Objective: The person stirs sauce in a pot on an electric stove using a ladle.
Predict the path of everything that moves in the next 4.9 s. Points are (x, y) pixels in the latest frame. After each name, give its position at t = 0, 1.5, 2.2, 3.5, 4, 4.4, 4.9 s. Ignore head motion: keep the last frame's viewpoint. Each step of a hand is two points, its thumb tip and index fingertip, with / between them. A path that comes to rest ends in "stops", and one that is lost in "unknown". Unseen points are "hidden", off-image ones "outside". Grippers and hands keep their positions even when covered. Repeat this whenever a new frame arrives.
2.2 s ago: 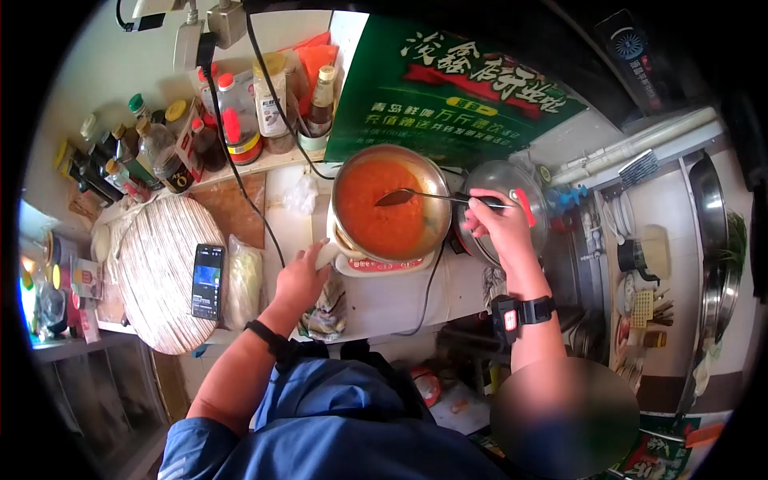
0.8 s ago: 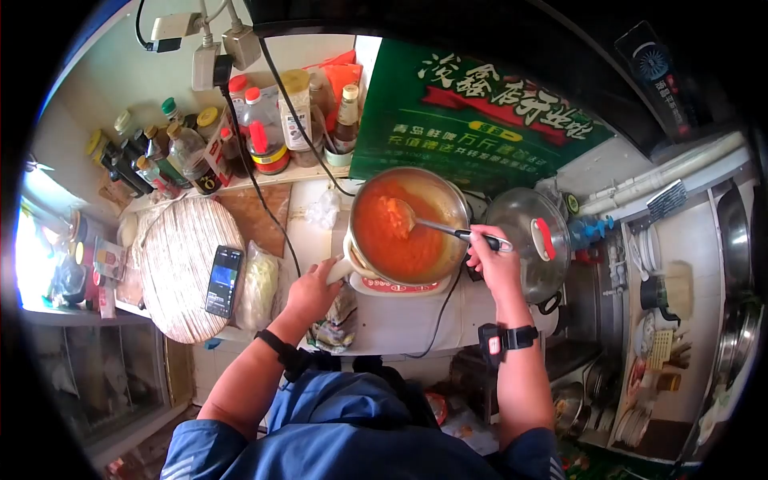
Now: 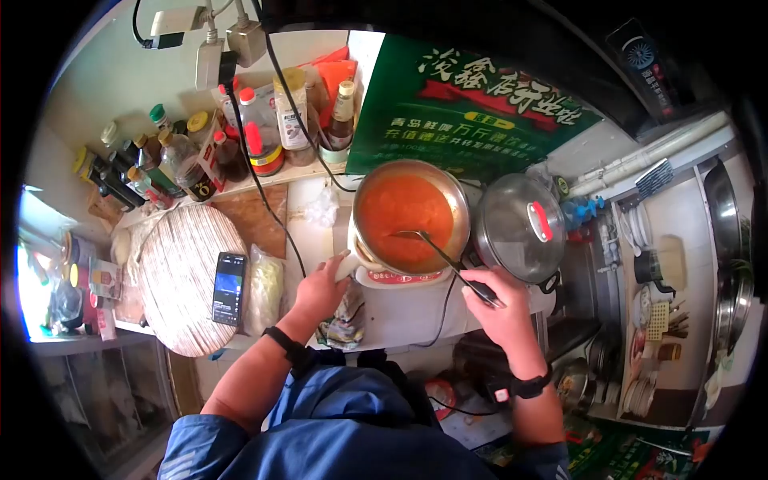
metal ladle with black handle: (446, 259) (417, 197) (450, 242) (458, 212) (466, 242) (439, 239) (424, 260)
right hand: (465, 292)/(466, 276) (433, 215)/(431, 203) (467, 269)/(466, 255) (469, 237)/(470, 226) (502, 242)/(494, 245) (461, 260)/(462, 247) (436, 297)/(436, 283)

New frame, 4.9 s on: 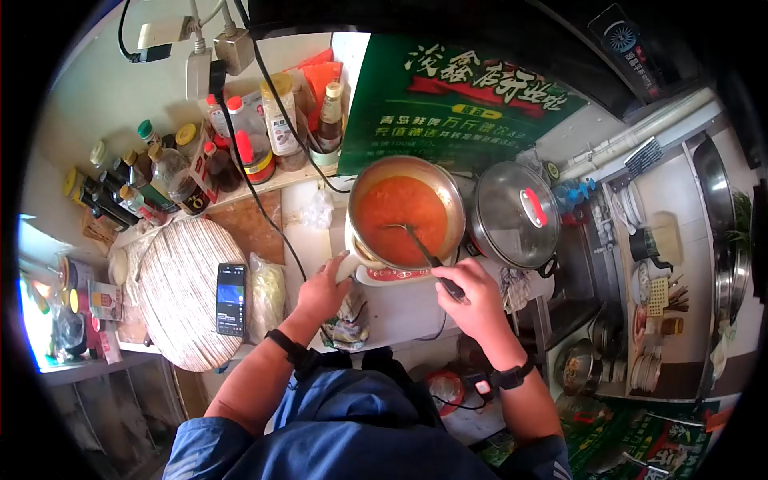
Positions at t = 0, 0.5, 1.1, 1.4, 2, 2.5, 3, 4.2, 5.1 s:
metal ladle with black handle: (425, 253) (417, 259) (371, 274) (383, 260) (391, 235) (373, 226) (421, 252) (418, 239) (435, 257)
left hand: (349, 282)/(341, 255) (349, 281)/(342, 251) (373, 317)/(353, 290) (368, 307)/(359, 281) (373, 273)/(370, 247) (358, 235)/(356, 243) (402, 284)/(402, 262) (411, 277)/(402, 252) (429, 303)/(416, 278)
right hand: (439, 289)/(438, 275) (423, 294)/(427, 275) (418, 338)/(413, 327) (474, 346)/(474, 349) (491, 346)/(489, 351) (492, 352)/(489, 357) stops

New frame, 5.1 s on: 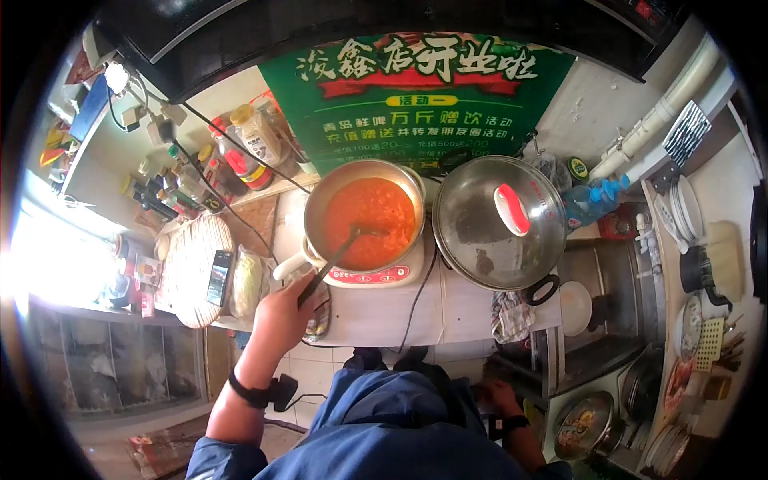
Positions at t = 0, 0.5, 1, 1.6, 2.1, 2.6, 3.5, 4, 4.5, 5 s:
metal ladle with black handle: (335, 258) (344, 242) (352, 254) (333, 274) (313, 275) (287, 263) (282, 224) (315, 252) (326, 276) (342, 287)
left hand: (314, 301)/(311, 275) (329, 274)/(327, 251) (329, 283)/(330, 260) (314, 309)/(314, 284) (290, 308)/(293, 286) (267, 290)/(269, 271) (263, 254)/(266, 236) (301, 255)/(306, 269) (308, 309)/(310, 287) (328, 320)/(328, 298)
right hand: (483, 385)/(484, 389) (485, 382)/(486, 386) (484, 388)/(483, 392) (480, 396)/(480, 387) (474, 398)/(476, 394) (439, 419)/(443, 418) (435, 428)/(440, 428) (463, 413)/(461, 403) (486, 416)/(488, 407) (483, 400)/(484, 395)

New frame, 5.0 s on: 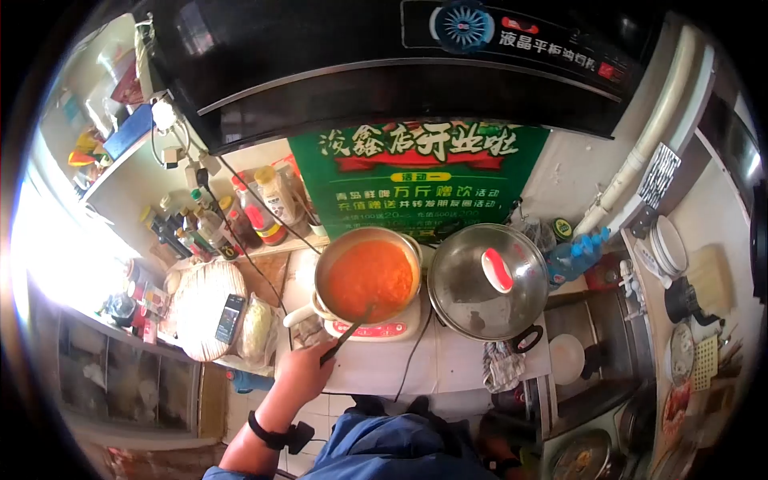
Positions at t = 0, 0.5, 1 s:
metal ladle with black handle: (348, 332) (337, 284) (363, 298)
left hand: (335, 359)/(335, 341) (326, 312)/(324, 295) (342, 323)/(345, 307)

